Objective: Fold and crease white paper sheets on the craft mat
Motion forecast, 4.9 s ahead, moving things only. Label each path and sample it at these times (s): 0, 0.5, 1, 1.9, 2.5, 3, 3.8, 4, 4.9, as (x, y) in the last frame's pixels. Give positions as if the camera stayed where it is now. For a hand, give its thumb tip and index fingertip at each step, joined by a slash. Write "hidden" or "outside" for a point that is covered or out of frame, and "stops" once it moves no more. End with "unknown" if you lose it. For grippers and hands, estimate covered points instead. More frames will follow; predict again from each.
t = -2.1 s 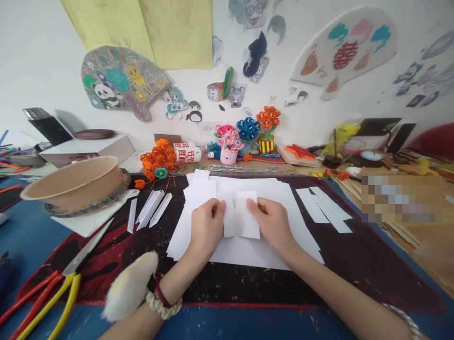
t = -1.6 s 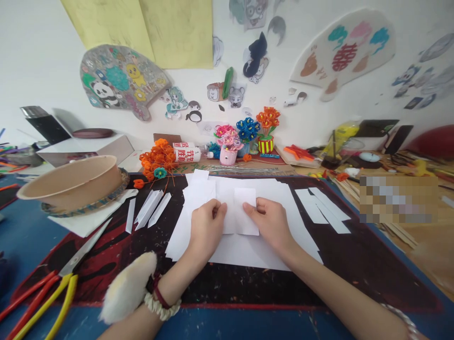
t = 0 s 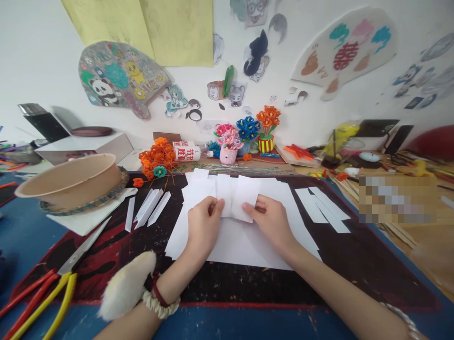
narrow white paper strip: (223, 195) (224, 194) (213, 178) (188, 171) (193, 175) (220, 185) (318, 208) stops
small white paper cards: (245, 199) (246, 196) (271, 177) (258, 188) (248, 200) (247, 214) stops
left hand: (222, 201)/(221, 215) (223, 203)/(221, 213) (214, 195)/(215, 199) (191, 185)/(191, 181) (197, 188)/(196, 185) (218, 197)/(217, 198) (234, 205)/(239, 208) (206, 199)/(213, 197) (222, 210)/(223, 201)
right hand: (243, 206)/(241, 204) (240, 209)/(241, 209) (265, 183)/(263, 189) (259, 188)/(262, 204) (249, 207)/(253, 206) (245, 200)/(243, 200) (330, 198)/(326, 198) (277, 195)/(269, 187) (243, 199)/(239, 190)

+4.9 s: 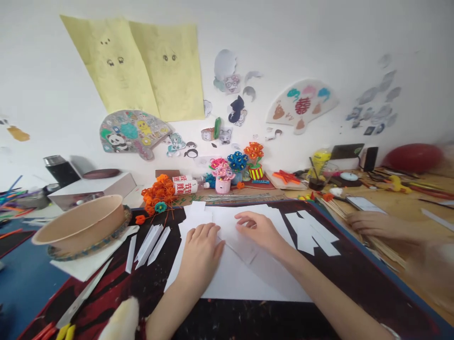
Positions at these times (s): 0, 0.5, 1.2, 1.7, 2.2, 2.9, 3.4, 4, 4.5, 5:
small white paper cards: (244, 246) (244, 246) (242, 247) (239, 252) (235, 250) (233, 237) (237, 215) (234, 227) (231, 234) (226, 237)
left hand: (220, 241)/(221, 231) (231, 254)/(232, 238) (237, 269)/(233, 237) (227, 246)/(226, 260) (220, 236)/(226, 245) (232, 247)/(226, 259) (210, 233)/(205, 223) (192, 231)/(190, 216) (196, 230)/(198, 217) (192, 221)/(188, 210)
right hand: (238, 228)/(235, 219) (244, 225)/(240, 220) (246, 223)/(240, 221) (250, 230)/(247, 240) (249, 230)/(243, 236) (241, 224)/(244, 235) (241, 222)/(245, 228) (238, 227)/(246, 236) (236, 240)/(232, 233) (230, 260)/(231, 219)

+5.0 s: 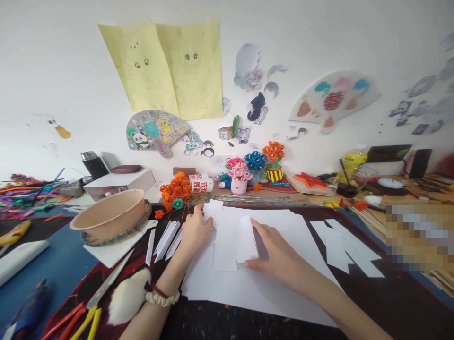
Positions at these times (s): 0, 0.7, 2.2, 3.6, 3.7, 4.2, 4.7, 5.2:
small white paper cards: (246, 240) (245, 241) (241, 239) (240, 243) (241, 247) (247, 229) (269, 214) (248, 242)
left hand: (208, 219)/(204, 208) (210, 220)/(208, 205) (226, 226)/(220, 218) (235, 233)/(235, 233) (242, 234)/(240, 238) (225, 218)/(236, 224) (223, 232)/(216, 228) (217, 229)/(218, 232)
right hand: (248, 265)/(249, 221) (244, 257)/(244, 227) (240, 256)/(239, 231) (242, 258)/(248, 232) (241, 267)/(248, 231) (255, 235)/(246, 231) (265, 222)/(263, 219) (269, 244)/(247, 227)

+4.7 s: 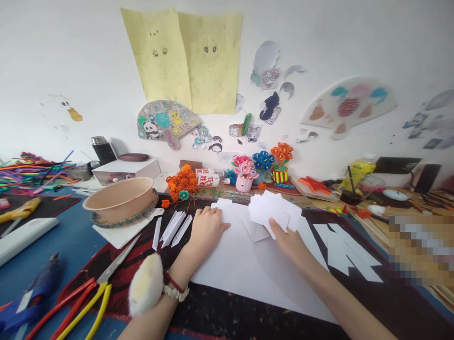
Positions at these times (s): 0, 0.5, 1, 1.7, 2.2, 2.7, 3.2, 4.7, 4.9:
small white paper cards: (273, 212) (250, 238) (259, 240) (254, 243) (254, 238) (250, 238) (252, 243) (253, 212) (254, 217)
left hand: (227, 225)/(220, 221) (222, 222)/(222, 224) (249, 231)/(247, 235) (220, 218)/(216, 216) (231, 225)/(232, 220) (249, 232)/(247, 234) (243, 230)/(239, 234) (251, 228)/(239, 241) (249, 225)/(241, 238)
right hand: (271, 219)/(267, 217) (271, 241)/(251, 223) (275, 225)/(263, 216) (274, 222)/(266, 216) (271, 225)/(261, 219) (263, 234)/(252, 225) (268, 232)/(260, 218) (257, 230)/(249, 222) (259, 227)/(250, 224)

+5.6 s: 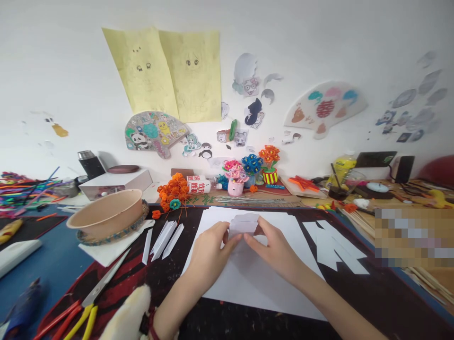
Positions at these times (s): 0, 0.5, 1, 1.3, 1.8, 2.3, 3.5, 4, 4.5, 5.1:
small white paper cards: (243, 225) (243, 226) (242, 226) (240, 234) (241, 233) (241, 230) (185, 219) (187, 224) (186, 219) (187, 210)
left hand: (240, 236)/(232, 244) (231, 238)/(227, 249) (233, 243)/(232, 241) (232, 243)/(230, 251) (230, 239)/(232, 224) (232, 235)/(234, 213) (180, 219)/(180, 229) (179, 223)/(177, 236) (178, 219)/(176, 228) (198, 228)/(196, 236)
right hand: (246, 234)/(240, 227) (248, 237)/(249, 244) (248, 239)/(245, 243) (250, 246)/(244, 251) (247, 243)/(250, 251) (246, 243)/(251, 252) (250, 247)/(241, 247) (250, 248)/(241, 251) (249, 249)/(240, 247) (256, 240)/(246, 239)

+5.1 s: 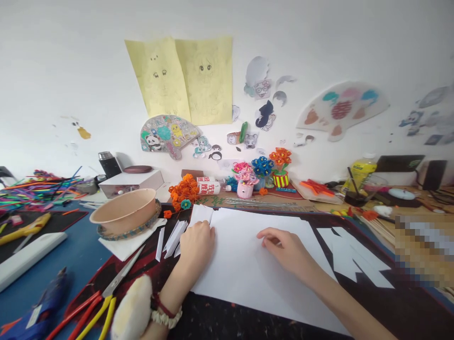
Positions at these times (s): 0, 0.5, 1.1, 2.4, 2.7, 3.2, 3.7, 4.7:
large white paper sheet: (261, 262) (261, 262) (261, 262) (261, 250) (260, 246) (259, 246) (260, 249) (247, 229)
left hand: (209, 228)/(207, 236) (208, 224)/(208, 242) (205, 223)/(204, 235) (212, 224)/(212, 225) (209, 220)/(207, 220) (207, 220)/(205, 220) (208, 226)/(208, 223) (203, 207)/(200, 212)
right hand: (267, 243)/(257, 241) (257, 251)/(253, 231) (253, 244)/(251, 227) (311, 217)/(300, 207) (306, 209)/(302, 205) (297, 206)/(296, 205) (296, 206)/(295, 207) (287, 221)/(282, 219)

